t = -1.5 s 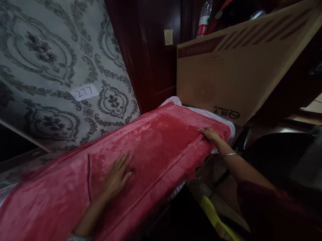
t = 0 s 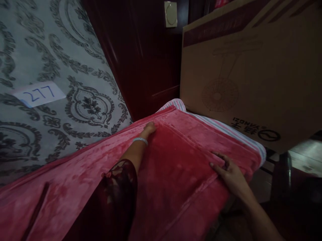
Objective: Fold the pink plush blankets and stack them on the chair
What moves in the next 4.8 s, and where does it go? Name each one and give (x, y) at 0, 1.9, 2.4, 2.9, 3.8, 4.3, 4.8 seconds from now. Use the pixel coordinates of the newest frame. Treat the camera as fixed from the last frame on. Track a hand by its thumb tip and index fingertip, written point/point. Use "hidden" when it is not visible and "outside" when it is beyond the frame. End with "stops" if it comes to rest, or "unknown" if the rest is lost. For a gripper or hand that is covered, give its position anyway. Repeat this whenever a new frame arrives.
small pink plush blanket: (146, 174) (93, 218) (94, 216) (102, 208) outside outside (68, 233)
left hand: (158, 128)/(156, 127) (78, 167)/(77, 167) (75, 172)/(73, 166) (75, 184)/(67, 172) outside outside unknown
right hand: (210, 161)/(211, 152) outside outside outside (152, 229)/(152, 194) outside outside

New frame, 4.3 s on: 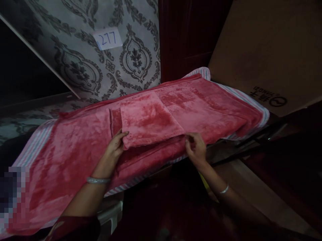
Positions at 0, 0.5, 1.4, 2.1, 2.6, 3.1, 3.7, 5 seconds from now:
small pink plush blanket: (136, 125) (135, 123) (140, 131) (141, 132) (136, 134) (135, 135) (136, 134) (133, 131)
right hand: (185, 141)/(181, 134) (162, 147)/(162, 138) (175, 148)/(172, 142) (167, 132)/(163, 120) (147, 104)/(147, 97) (145, 104)/(146, 100) (144, 102)/(146, 99) (150, 121)/(150, 112)

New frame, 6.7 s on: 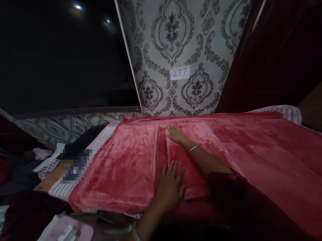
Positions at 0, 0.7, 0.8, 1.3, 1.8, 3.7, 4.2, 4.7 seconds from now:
small pink plush blanket: (162, 157) (161, 157) (162, 157) (163, 158) (165, 159) (162, 171) (167, 165) (195, 155)
left hand: (184, 186)/(185, 168) (183, 185)/(186, 172) (182, 185)/(186, 173) (184, 191)/(187, 176) (188, 197)/(190, 184) (121, 182)/(124, 178) (134, 179)/(138, 170) (225, 185)/(225, 182)
right hand: (166, 133)/(167, 127) (166, 134)/(167, 128) (167, 134)/(167, 128) (165, 136)/(166, 128) (166, 135)/(166, 130) (118, 145)/(120, 140) (143, 121)/(141, 120) (213, 135)/(210, 132)

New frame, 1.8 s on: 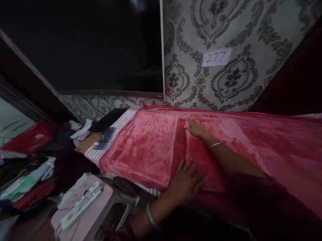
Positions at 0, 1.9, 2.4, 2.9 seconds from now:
small pink plush blanket: (181, 147) (178, 157) (188, 153) (215, 149)
left hand: (204, 186)/(207, 175) (141, 159)/(144, 155) (157, 158)/(160, 151) (249, 185)/(248, 182)
right hand: (184, 126)/(185, 120) (138, 127)/(140, 123) (166, 107)/(164, 105) (243, 133)/(238, 129)

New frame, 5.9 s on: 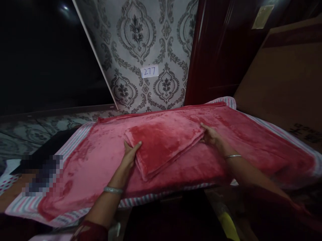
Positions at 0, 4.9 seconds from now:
small pink plush blanket: (162, 143) (160, 149)
left hand: (141, 142)/(130, 136) (124, 130)/(123, 134)
right hand: (199, 126)/(197, 129) (175, 130)/(173, 131)

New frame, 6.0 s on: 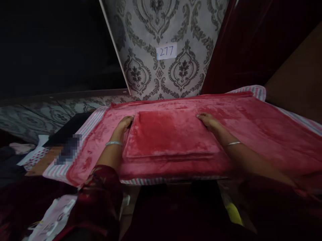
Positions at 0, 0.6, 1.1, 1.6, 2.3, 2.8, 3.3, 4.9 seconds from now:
small pink plush blanket: (170, 134) (170, 134) (169, 134) (167, 134) (166, 133) (163, 137) (162, 137) (169, 130)
left hand: (137, 117)/(137, 120) (134, 140)/(129, 131) (136, 156)/(128, 140) (126, 157)/(130, 146) (123, 154)/(126, 145) (121, 157)/(122, 144) (114, 138)/(120, 140) (138, 135)/(131, 126)
right hand: (196, 117)/(196, 116) (207, 138)/(208, 130) (209, 151)/(210, 139) (209, 154)/(207, 141) (225, 150)/(215, 144) (212, 158)/(204, 152) (205, 142)/(197, 139) (200, 132)/(201, 123)

